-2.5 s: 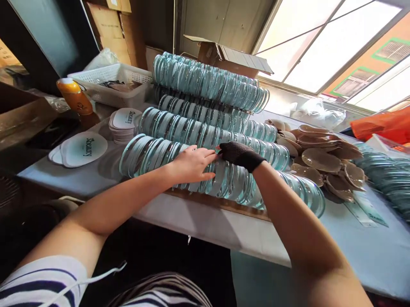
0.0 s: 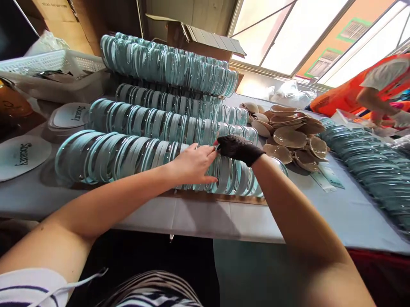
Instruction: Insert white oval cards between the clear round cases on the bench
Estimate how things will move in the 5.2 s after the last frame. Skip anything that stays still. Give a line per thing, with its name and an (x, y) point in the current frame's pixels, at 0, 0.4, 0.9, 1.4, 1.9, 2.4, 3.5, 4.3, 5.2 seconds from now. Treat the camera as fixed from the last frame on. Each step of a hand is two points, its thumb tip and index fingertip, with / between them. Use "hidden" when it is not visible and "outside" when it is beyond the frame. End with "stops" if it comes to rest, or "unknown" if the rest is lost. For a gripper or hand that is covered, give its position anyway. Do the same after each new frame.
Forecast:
left hand: (218, 178)/(219, 150) (217, 179)/(219, 153) (215, 179)/(218, 153) (237, 181)/(237, 154) (232, 180)/(234, 157) (233, 180)/(234, 157) (251, 189)/(254, 162) (250, 189)/(253, 163) (267, 190)/(267, 163)
right hand: (222, 149)/(217, 145) (220, 149)/(218, 149) (217, 201)/(213, 193) (242, 154)/(235, 149) (238, 156)/(229, 152) (242, 191)/(238, 188) (253, 159)/(246, 157) (250, 206)/(244, 203) (270, 163)/(262, 162)

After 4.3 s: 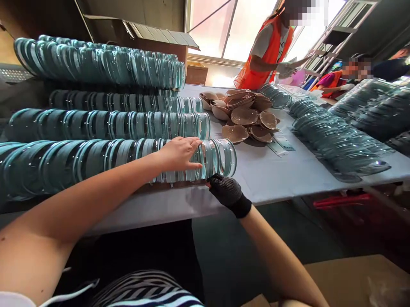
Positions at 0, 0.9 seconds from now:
left hand: (201, 166)/(202, 142) (216, 164)/(216, 140)
right hand: (209, 183)/(206, 183) (220, 140)/(216, 141)

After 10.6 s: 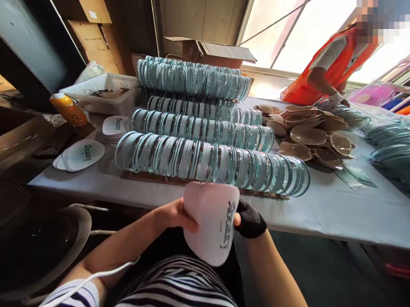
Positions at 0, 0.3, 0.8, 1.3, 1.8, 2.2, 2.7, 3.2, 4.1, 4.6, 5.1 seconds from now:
stack of white oval cards: (210, 222) (206, 182) (213, 174) (318, 136) (305, 142) (305, 142) (314, 141) (298, 137) (282, 139) (282, 139) (286, 139)
white oval card: hidden hidden (284, 180) (341, 207) (302, 189) hidden hidden hidden hidden hidden hidden
white oval card: hidden hidden hidden hidden hidden hidden hidden (382, 163) (281, 186) hidden hidden
left hand: (196, 225)/(208, 203) (199, 192)/(200, 181) (213, 185)/(205, 167) (316, 141)/(313, 136) (305, 145)/(301, 138) (305, 145)/(302, 138) (315, 148)/(313, 144) (299, 146)/(293, 140) (283, 143)/(279, 134) (283, 143)/(278, 134) (288, 146)/(282, 140)
right hand: (232, 213)/(214, 200) (231, 190)/(237, 173) (286, 199)/(281, 194) (374, 218)/(372, 228) (315, 190)/(315, 192) (296, 191)/(292, 192) (351, 164)/(354, 158) (386, 189)/(378, 191) (288, 187)/(290, 185) (280, 184)/(275, 185) (321, 152)/(325, 143)

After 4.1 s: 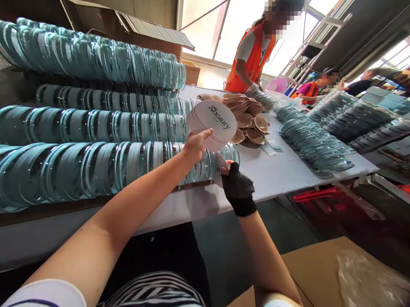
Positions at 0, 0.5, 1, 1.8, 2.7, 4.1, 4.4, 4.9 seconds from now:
stack of white oval cards: (212, 125) (212, 124) (213, 124) (190, 122) (192, 123) (170, 114) (169, 117) (167, 116)
white oval card: hidden hidden hidden hidden hidden (195, 184) (185, 169) (185, 160)
left hand: (213, 128)/(210, 120) (213, 129)/(209, 119) (215, 131)/(211, 125) (192, 127)/(187, 117) (194, 129)/(191, 122) (174, 121)/(169, 112) (172, 121)/(169, 114) (172, 123)/(170, 116)
right hand: (225, 168)/(227, 166) (219, 167)/(217, 169) (241, 132)/(245, 123) (219, 181)/(215, 173) (202, 172)/(201, 169) (203, 190)/(204, 180) (189, 168)/(192, 166) (187, 167)/(189, 171)

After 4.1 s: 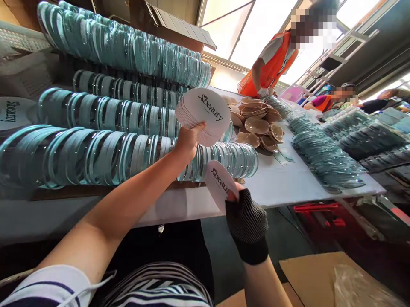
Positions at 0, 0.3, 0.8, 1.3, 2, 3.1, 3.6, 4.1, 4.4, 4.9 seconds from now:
stack of white oval cards: (203, 115) (202, 117) (200, 117) (202, 116) (207, 122) (185, 112) (185, 113) (185, 114) (184, 114) (188, 113)
white oval card: (221, 185) (208, 169) (208, 160) hidden hidden hidden hidden hidden hidden hidden
white oval card: hidden hidden hidden hidden hidden (202, 186) (193, 172) hidden hidden hidden
left hand: (207, 122)/(201, 113) (205, 122)/(201, 114) (205, 124)/(202, 117) (206, 124)/(203, 119) (206, 136)/(202, 131) (188, 118)/(181, 107) unknown
right hand: (230, 192)/(229, 182) (213, 168)/(214, 167) (210, 168)/(210, 172) (210, 169)/(204, 168) (233, 135)/(245, 120) (213, 191)/(216, 176) (195, 178)/(199, 171) (193, 163)/(192, 161) (189, 168)/(187, 168) (220, 128)/(225, 116)

